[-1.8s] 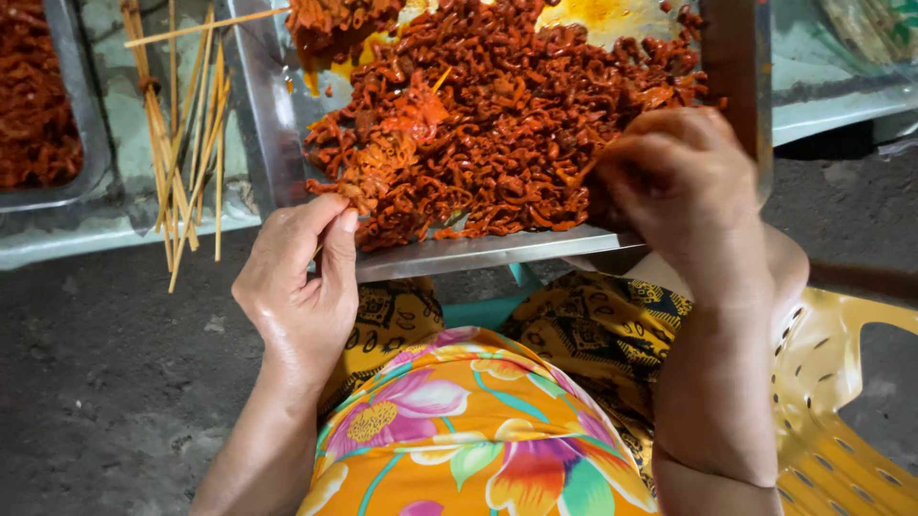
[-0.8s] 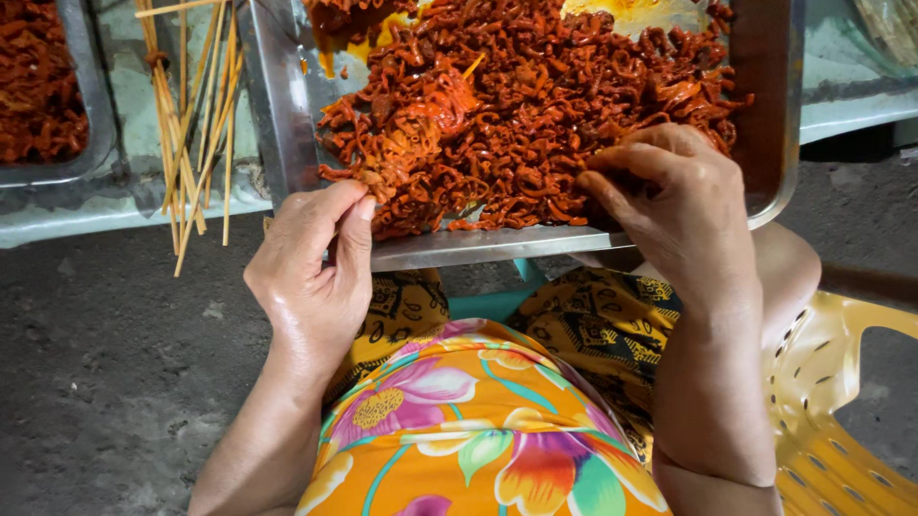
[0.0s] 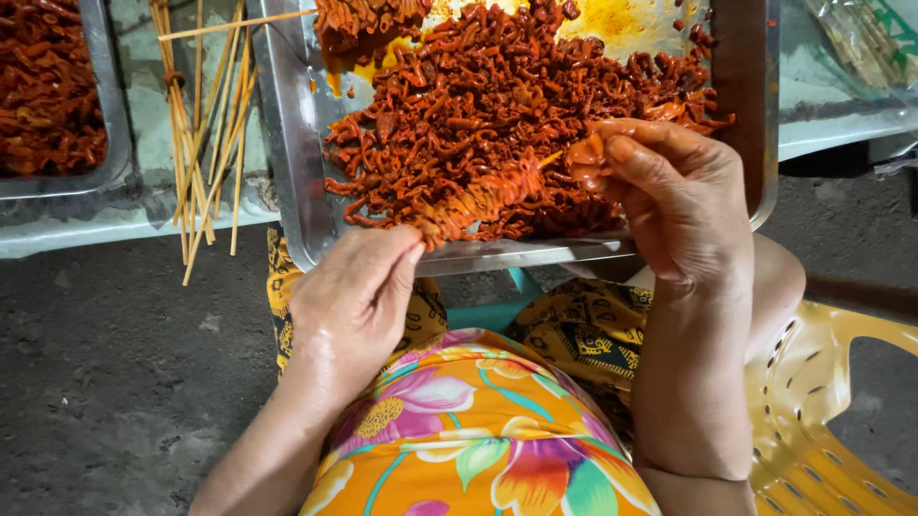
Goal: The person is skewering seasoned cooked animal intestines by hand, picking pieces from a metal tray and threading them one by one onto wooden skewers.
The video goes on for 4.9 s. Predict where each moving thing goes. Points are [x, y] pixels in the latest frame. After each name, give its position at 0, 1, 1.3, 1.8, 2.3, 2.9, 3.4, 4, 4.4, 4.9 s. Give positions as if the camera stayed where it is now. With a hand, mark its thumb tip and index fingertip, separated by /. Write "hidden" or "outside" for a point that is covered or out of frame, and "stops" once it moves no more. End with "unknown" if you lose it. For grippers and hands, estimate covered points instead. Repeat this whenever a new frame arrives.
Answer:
wooden skewer threaded with intestines: [480, 198] [484, 202] [479, 187] [433, 156] [412, 142] [409, 138] [465, 195] [470, 199] [464, 198] [441, 168]
piece of red seasoned intestine: [585, 161] [542, 165] [522, 154] [476, 123] [456, 106] [456, 102] [512, 167] hidden hidden hidden
piece of red seasoned intestine: hidden hidden hidden hidden hidden [563, 165] [555, 158] [546, 161] [517, 164] [489, 131]
left hand: [417, 248]/[411, 234] [423, 255]/[420, 238] [416, 237]/[410, 226] [378, 214]/[370, 204] [357, 206]/[346, 202] [352, 204]/[340, 197] [397, 243]/[390, 235] [403, 247]/[399, 230] [403, 254]/[395, 240] [382, 229]/[374, 220]
right hand: [626, 145]/[613, 129] [563, 176]/[578, 153] [580, 187]/[591, 144] [560, 170]/[566, 158] [622, 162]/[633, 122] [571, 181]/[575, 169] [586, 146]/[587, 121] [577, 151]/[581, 134] [549, 157]/[549, 134] [558, 160]/[568, 123]

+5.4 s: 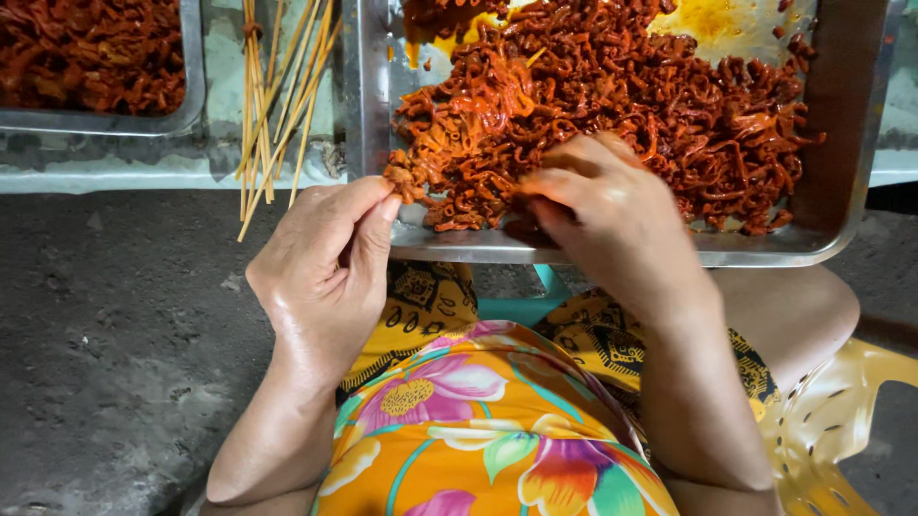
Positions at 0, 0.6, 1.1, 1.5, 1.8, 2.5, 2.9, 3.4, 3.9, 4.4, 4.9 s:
wooden skewer threaded with intestines: [460, 122] [453, 126] [448, 125] [444, 125] [447, 126] [456, 132] [459, 130] [454, 128] [474, 162] [513, 176] [515, 178]
piece of red seasoned intestine: [512, 82] [505, 87] [499, 86] [493, 87] [498, 89] [511, 95] [515, 91] [510, 90] [529, 132] hidden hidden
piece of red seasoned intestine: hidden hidden hidden hidden hidden hidden [500, 181] [580, 158] [612, 146] [592, 144] [591, 146]
left hand: [392, 191]/[381, 182] [389, 194]/[377, 185] [383, 194]/[372, 182] [380, 194]/[368, 185] [382, 196]/[370, 187] [391, 197]/[380, 189] [393, 194]/[381, 186] [387, 194]/[376, 181] [398, 210]/[395, 200] [421, 230]/[416, 214] [422, 227]/[420, 211]
right hand: [534, 209]/[526, 188] [559, 168]/[555, 138] [539, 187]/[545, 167] [657, 172]/[663, 150] [604, 179]/[609, 164] [510, 199]/[509, 186] [508, 197]/[508, 180] [581, 162]/[590, 147] [631, 130]/[646, 101] [612, 124]/[601, 102] [613, 136]/[607, 118]

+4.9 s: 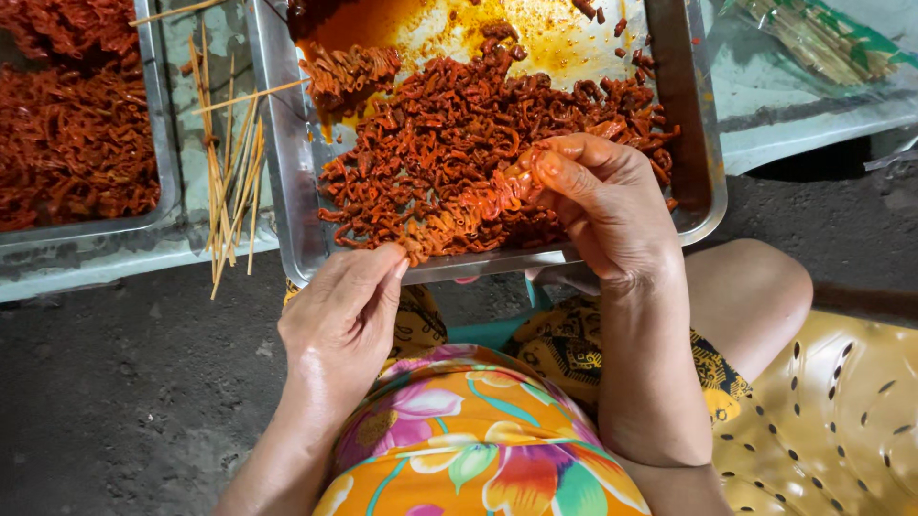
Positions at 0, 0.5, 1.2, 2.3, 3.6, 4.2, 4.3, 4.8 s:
right hand: [549, 158]/[543, 145] [556, 158]/[554, 139] [541, 167]/[540, 158] [543, 163]/[557, 146] [550, 155]/[549, 135] [553, 151]/[554, 137] [555, 154]/[557, 137] [550, 181]/[559, 159]

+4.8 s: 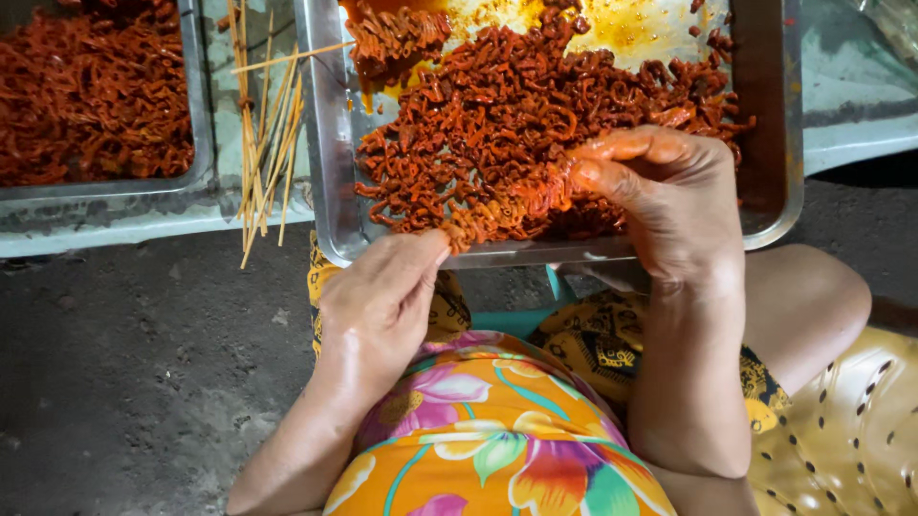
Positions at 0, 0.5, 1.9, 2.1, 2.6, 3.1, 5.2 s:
wooden skewer threaded with intestines: [509, 206] [511, 188] [550, 163] [556, 165] [440, 91] [415, 60] [427, 63]
piece of red seasoned intestine: [564, 178] [559, 155] [601, 125] [608, 131] [484, 69] hidden hidden
left hand: [437, 255]/[438, 235] [450, 243]/[441, 231] [458, 236]/[455, 225] [462, 240]/[459, 229] [349, 145]/[354, 131] [340, 70]/[333, 39] outside
right hand: [588, 172]/[599, 149] [598, 149]/[584, 114] [506, 224]/[522, 113] [496, 227]/[509, 135] [526, 210]/[538, 154] [534, 196]/[540, 165] [553, 210]/[557, 192]

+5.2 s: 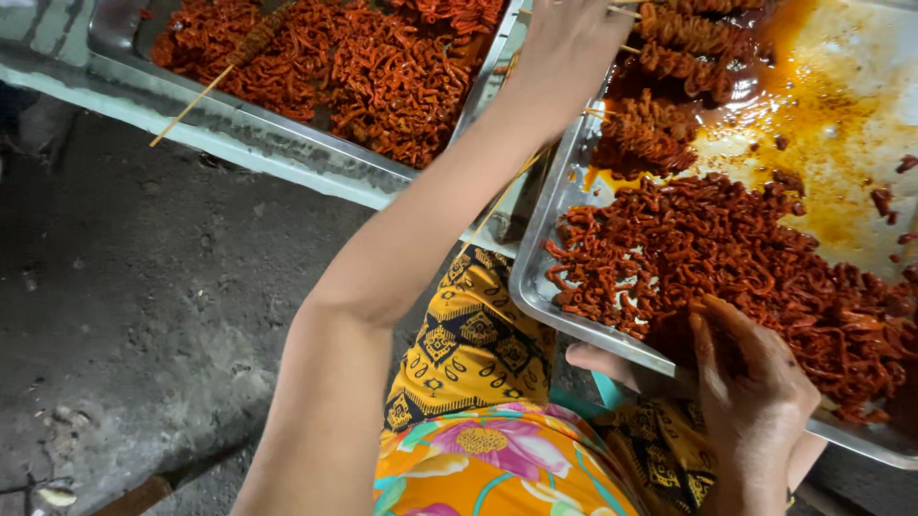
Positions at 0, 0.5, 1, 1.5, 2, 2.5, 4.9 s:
wooden skewer threaded with intestines: [648, 142] [642, 147] [654, 90] [676, 103] [676, 103] hidden hidden
wooden skewer threaded with intestines: [653, 116] [652, 124] [687, 69] hidden hidden hidden hidden
left hand: [604, 48]/[617, 27] [564, 114]/[590, 97] [593, 48]/[606, 36] [601, 102]/[631, 79] [563, 328]/[578, 305] [485, 262]/[492, 243] unknown
right hand: [703, 322]/[716, 308] [694, 327]/[711, 311] [693, 321]/[712, 306] [720, 363]/[746, 335] [721, 314]/[756, 265] [686, 352]/[684, 324] unknown

